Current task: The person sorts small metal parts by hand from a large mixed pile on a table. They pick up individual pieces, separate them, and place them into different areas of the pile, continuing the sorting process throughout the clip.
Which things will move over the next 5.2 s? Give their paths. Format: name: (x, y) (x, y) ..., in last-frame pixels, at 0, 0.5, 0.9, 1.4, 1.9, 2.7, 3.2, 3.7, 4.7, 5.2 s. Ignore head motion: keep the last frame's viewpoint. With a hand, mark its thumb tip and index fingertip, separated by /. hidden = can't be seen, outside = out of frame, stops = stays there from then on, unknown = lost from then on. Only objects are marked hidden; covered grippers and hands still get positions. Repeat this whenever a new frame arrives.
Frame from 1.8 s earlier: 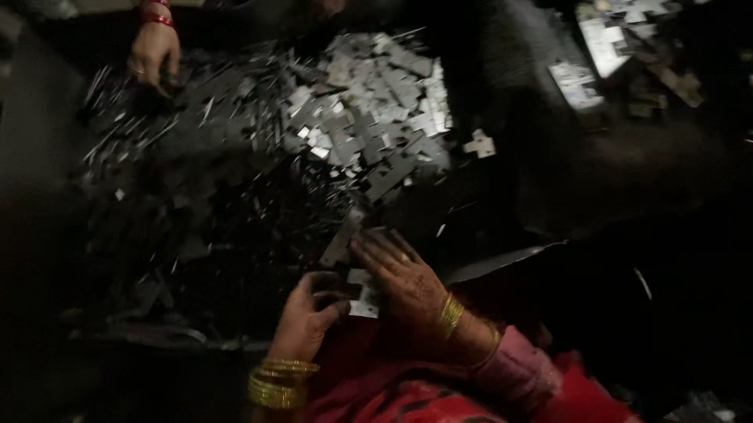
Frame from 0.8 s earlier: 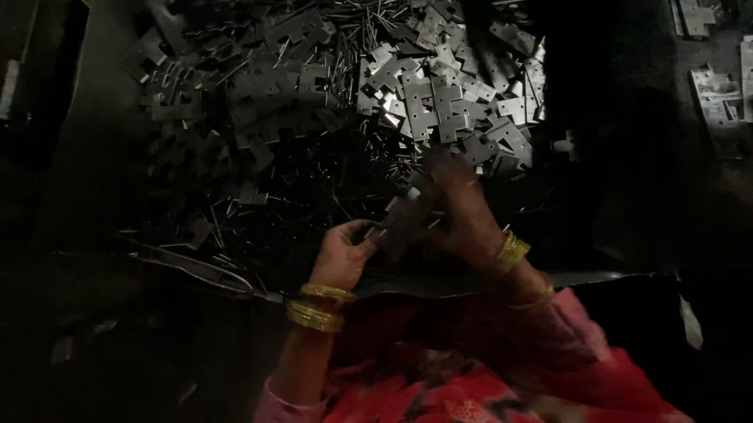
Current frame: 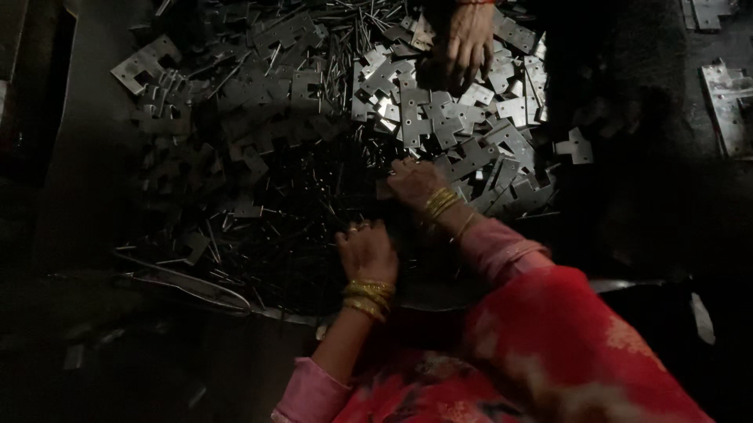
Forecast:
notched steel hinge leaf: (394, 188) (603, 141) (621, 131) (441, 230) (404, 247) (413, 248) (403, 252) (420, 242) (410, 258) (431, 180)
left hand: (385, 245)/(380, 232) (387, 233)/(373, 219) (346, 224)/(345, 217) (434, 201)/(430, 189) (389, 255)/(362, 234) (394, 257)/(390, 215) (395, 261)/(391, 238) (296, 176)/(293, 177) (399, 248)/(397, 226) (401, 136)/(389, 129)
right hand: (392, 185)/(396, 186) (547, 140)/(568, 122) (592, 117)/(606, 120) (451, 185)/(424, 192) (407, 216)/(396, 219) (404, 229)/(394, 224) (420, 208)/(410, 218) (433, 245)/(437, 218) (405, 251)/(392, 233) (409, 176)/(414, 176)

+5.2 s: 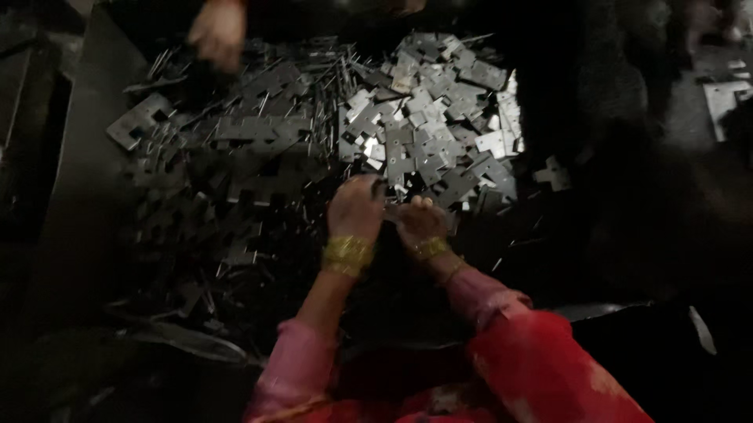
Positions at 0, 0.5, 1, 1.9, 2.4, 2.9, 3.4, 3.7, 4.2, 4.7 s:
notched steel hinge leaf: (418, 217) (411, 210) (436, 256) (377, 281) (675, 144) (691, 146) stops
notched steel hinge leaf: hidden hidden (361, 237) (361, 279) (689, 144) (709, 148) stops
dark steel hinge leaf: hidden hidden hidden hidden (260, 194) (366, 225) (339, 267) (344, 247) hidden hidden
steel hinge leaf with holes: hidden hidden hidden hidden hidden hidden hidden (390, 234) (522, 227) (481, 257)
left hand: (386, 179)/(374, 172) (391, 147)/(389, 152) (349, 243)/(343, 226) (346, 245)/(350, 234) (264, 190)/(248, 199) (353, 239)/(351, 224) (331, 261)/(333, 253) (333, 230)/(336, 223) (449, 221)/(427, 184) (431, 209)/(416, 195)
right hand: (396, 212)/(402, 212) (391, 201)/(398, 199) (426, 214)/(416, 219) (410, 273)/(403, 256) (649, 170)/(714, 158) (461, 229)/(456, 214) (403, 212)/(413, 209) (398, 233)/(397, 231) (527, 201)/(517, 198) (478, 243)/(473, 234)

